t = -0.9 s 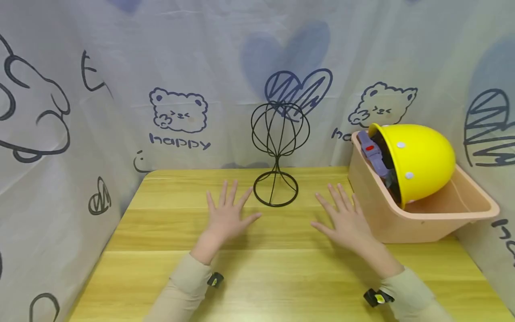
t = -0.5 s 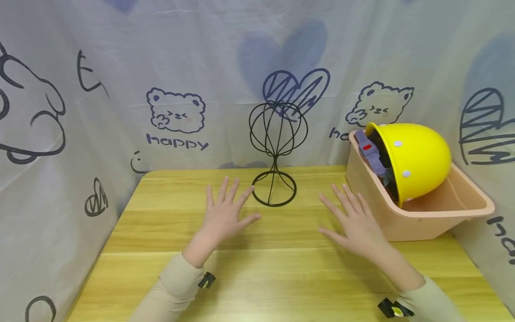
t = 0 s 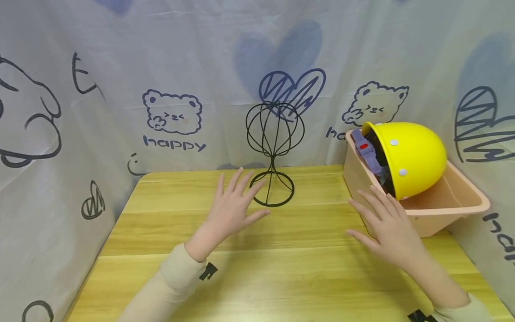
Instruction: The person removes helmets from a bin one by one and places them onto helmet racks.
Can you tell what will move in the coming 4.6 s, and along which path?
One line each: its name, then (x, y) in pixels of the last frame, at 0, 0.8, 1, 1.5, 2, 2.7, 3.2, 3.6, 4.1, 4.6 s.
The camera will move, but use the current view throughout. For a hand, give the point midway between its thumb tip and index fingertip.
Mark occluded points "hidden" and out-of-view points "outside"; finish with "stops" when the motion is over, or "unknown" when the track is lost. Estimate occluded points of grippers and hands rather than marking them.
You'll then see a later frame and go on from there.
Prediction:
yellow hard hat: (406, 159) (406, 159) (406, 159) (406, 159) (406, 159) (406, 159) (406, 159) (407, 160) (412, 161) (418, 165)
left hand: (265, 194) (302, 177) (312, 174) (335, 167) (351, 160) (358, 150) (363, 144) (366, 144) (370, 150) (377, 162)
right hand: (343, 213) (397, 206) (405, 202) (408, 204) (416, 209) stops

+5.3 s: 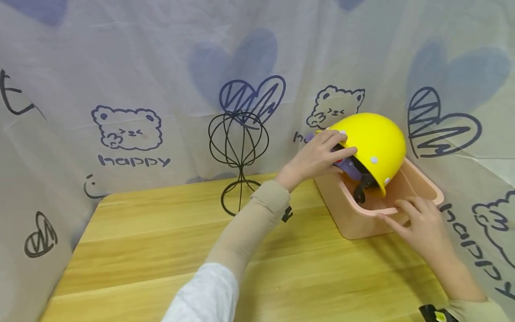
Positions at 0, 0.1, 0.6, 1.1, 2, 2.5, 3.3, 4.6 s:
yellow hard hat: (367, 149) (366, 145) (363, 132) (359, 125) (342, 116) (327, 111) (313, 97) (267, 88)
left hand: (342, 163) (342, 161) (338, 154) (332, 151) (314, 141) (301, 136) (283, 125) (249, 119)

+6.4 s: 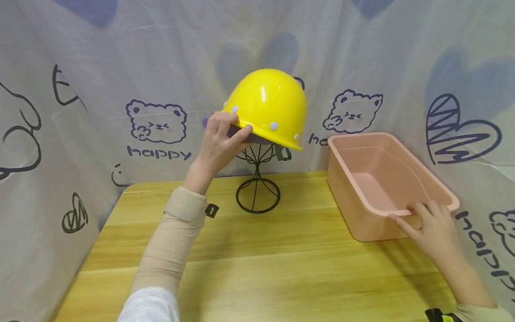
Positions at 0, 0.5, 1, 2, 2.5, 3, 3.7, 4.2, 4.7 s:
yellow hard hat: (266, 106) (263, 117) (260, 123) (258, 127) stops
left hand: (251, 137) (250, 145) (248, 154) (244, 170) (239, 171) (238, 175) (242, 179) (244, 182) (237, 182)

